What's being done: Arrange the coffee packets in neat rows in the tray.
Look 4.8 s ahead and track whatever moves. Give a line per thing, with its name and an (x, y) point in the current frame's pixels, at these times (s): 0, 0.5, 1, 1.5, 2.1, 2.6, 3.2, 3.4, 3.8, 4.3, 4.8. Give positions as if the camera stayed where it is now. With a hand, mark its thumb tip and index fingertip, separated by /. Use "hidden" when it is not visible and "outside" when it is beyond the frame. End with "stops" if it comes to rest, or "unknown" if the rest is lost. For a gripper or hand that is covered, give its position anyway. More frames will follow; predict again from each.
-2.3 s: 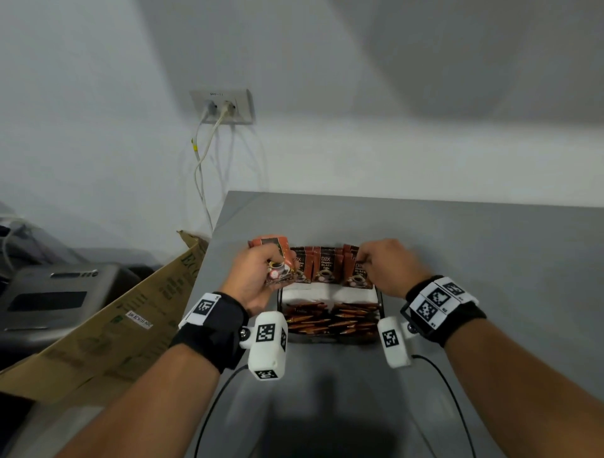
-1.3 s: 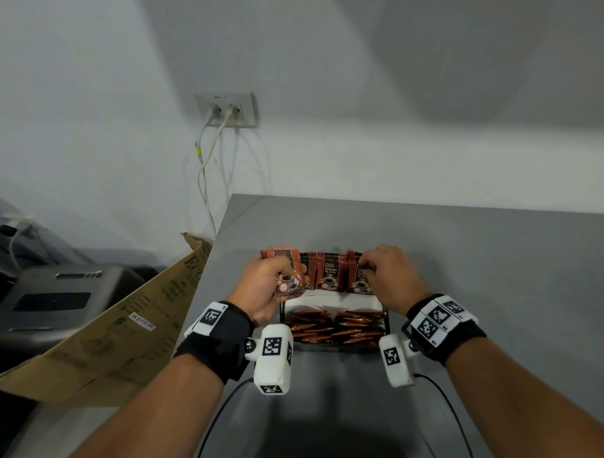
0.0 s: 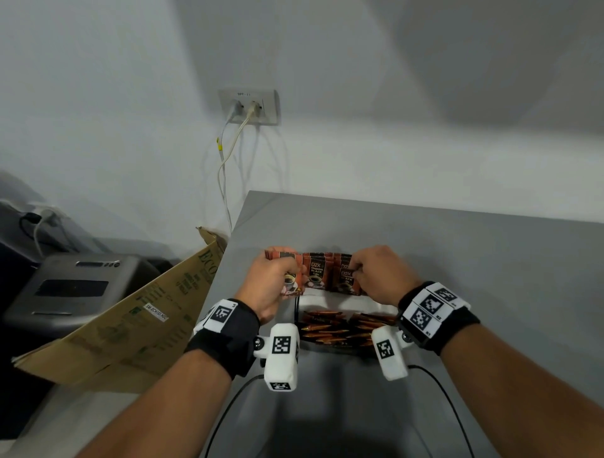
bunch of orange coffee packets: (287, 269) (297, 269) (268, 263) (272, 269) (275, 270) (298, 250) (284, 266) (287, 267) (289, 269) (303, 270) (306, 265)
orange-brown coffee packet: hidden hidden hidden hidden hidden (332, 249) (348, 276) stops
left hand: (301, 273)/(303, 263) (308, 280)/(311, 261) (281, 257)/(276, 246) (286, 268)/(285, 257) (287, 270)/(289, 259) (324, 259)/(319, 242) (300, 269)/(302, 259) (302, 271)/(305, 259) (304, 272)/(307, 260) (315, 279)/(319, 260) (315, 272)/(319, 254)
right hand: (360, 270)/(350, 274) (358, 253)/(352, 250) (337, 256)/(330, 256) (333, 267)/(321, 268) (334, 265)/(324, 265) (344, 241)/(337, 237) (361, 272)/(353, 274) (364, 267)/(354, 272) (365, 269)/(355, 276) (357, 261)/(357, 257) (395, 268)/(384, 270)

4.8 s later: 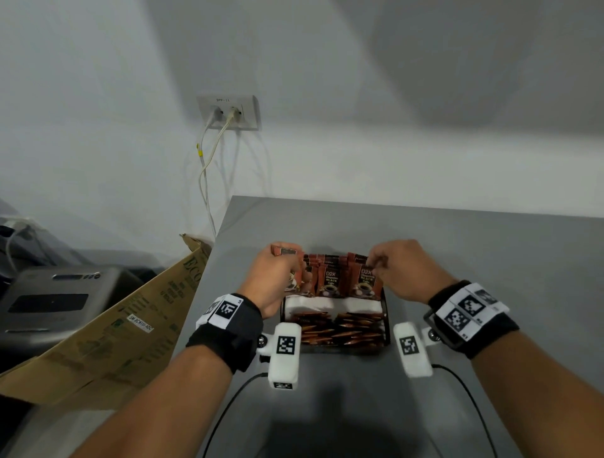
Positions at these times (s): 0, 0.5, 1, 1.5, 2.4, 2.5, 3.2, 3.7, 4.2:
bunch of orange coffee packets: (290, 267) (292, 272) (294, 273) (307, 258) (293, 275) (298, 275) (276, 270) (278, 272) hidden
orange-brown coffee packet: hidden hidden hidden (328, 263) (363, 286) (363, 286) (355, 294) stops
left hand: (299, 274)/(302, 255) (301, 280)/(307, 262) (301, 282)/(309, 263) (338, 274)/(329, 254) (300, 285)/(307, 269) (307, 282)/(310, 270) (282, 276)/(288, 262) (284, 278)/(291, 268) (306, 281)/(301, 265)
right hand: (377, 266)/(367, 268) (375, 271)/(364, 273) (374, 271)/(364, 272) (344, 256)/(340, 254) (379, 281)/(373, 283) (378, 279)/(373, 278) (346, 266)/(334, 272) (341, 273)/(333, 275) (317, 260)/(313, 255)

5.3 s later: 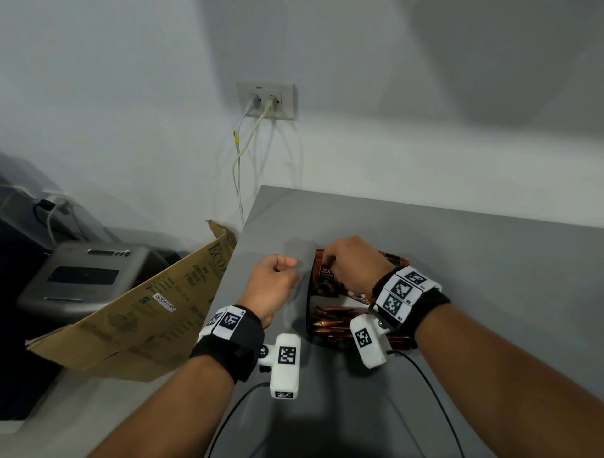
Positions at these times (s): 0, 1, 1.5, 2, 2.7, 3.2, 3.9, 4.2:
orange-brown coffee packet: (325, 276) (335, 286) stops
bunch of red-orange coffee packets: hidden (332, 313) (338, 277) (351, 279) (352, 275) (348, 262) (354, 252) (353, 250)
left hand: (295, 274)/(295, 263) (295, 282)/(296, 273) (313, 263)/(311, 256) (356, 277)/(373, 256) (360, 285)/(369, 255) (348, 267)/(351, 239) (360, 261)/(365, 232) (363, 257)/(336, 224)
right hand: (340, 261)/(327, 266) (329, 316)/(324, 300) (342, 276)/(339, 269) (336, 327)/(344, 233) (352, 260)/(345, 237) (386, 248)/(391, 219) (370, 246)/(363, 246) (383, 241)/(374, 236)

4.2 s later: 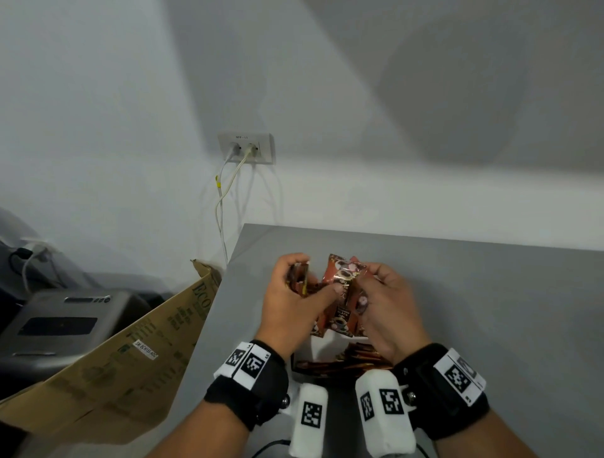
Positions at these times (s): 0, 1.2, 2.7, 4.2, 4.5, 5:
bunch of red-orange coffee packets: (330, 283) (314, 283) (338, 278) (342, 275) (330, 283) (339, 284)
left hand: (339, 290)/(312, 260) (321, 283)/(323, 266) (330, 289)/(332, 274) (333, 288)/(333, 273) (315, 264)/(321, 269) (324, 274)/(325, 264)
right hand: (358, 274)/(349, 269) (360, 275)/(355, 267) (358, 269)/(350, 260) (352, 271)/(344, 260) (347, 276)/(347, 275) (346, 282)/(343, 267)

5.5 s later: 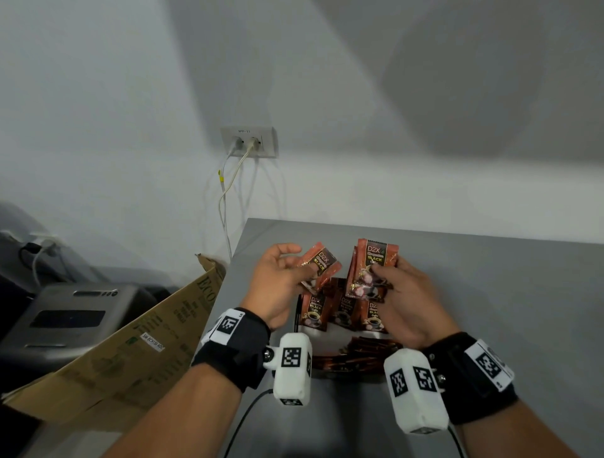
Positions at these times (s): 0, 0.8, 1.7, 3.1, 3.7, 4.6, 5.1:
bunch of red-orange coffee packets: (371, 269) (334, 288) (314, 262) (302, 291) (315, 296) (291, 290) (303, 293)
orange-brown coffee packet: hidden hidden (347, 256) (378, 318) (379, 318) (374, 323) (372, 326)
left hand: (316, 268)/(303, 252) (337, 279)/(351, 279) (348, 270)/(335, 240) (317, 285)/(317, 273) (323, 306)/(327, 282) (307, 289)/(305, 283) (315, 301)/(318, 286)
right hand: (372, 268)/(363, 262) (323, 337)/(334, 233) (359, 253)/(351, 246) (386, 308)/(374, 307) (376, 299)/(374, 290) (354, 300)/(338, 303) (342, 282)/(337, 276)

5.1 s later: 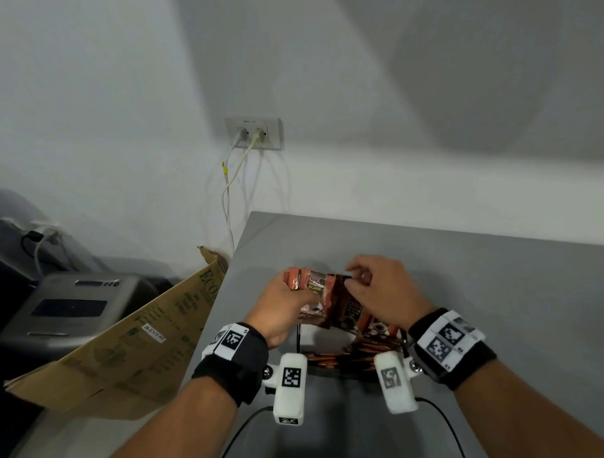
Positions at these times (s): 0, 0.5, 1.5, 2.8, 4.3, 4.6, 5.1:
bunch of red-orange coffee packets: (308, 290) (274, 282) (283, 293) (305, 297) hidden hidden hidden
orange-brown coffee packet: hidden (320, 305) (316, 307) hidden (317, 320) stops
orange-brown coffee packet: hidden hidden hidden hidden (330, 286) (351, 318) (346, 323)
left hand: (319, 299)/(323, 284) (289, 281)/(286, 271) (287, 292)/(294, 281) (312, 299)/(318, 288) (322, 298)/(322, 283) (302, 296)/(306, 289) (298, 308)/(303, 299)
right hand: (348, 280)/(343, 274) (338, 291)/(328, 293) (336, 293)/(319, 295) (358, 305)/(356, 295) (345, 277)/(335, 275) (363, 301)/(349, 305) (382, 336)/(376, 327)

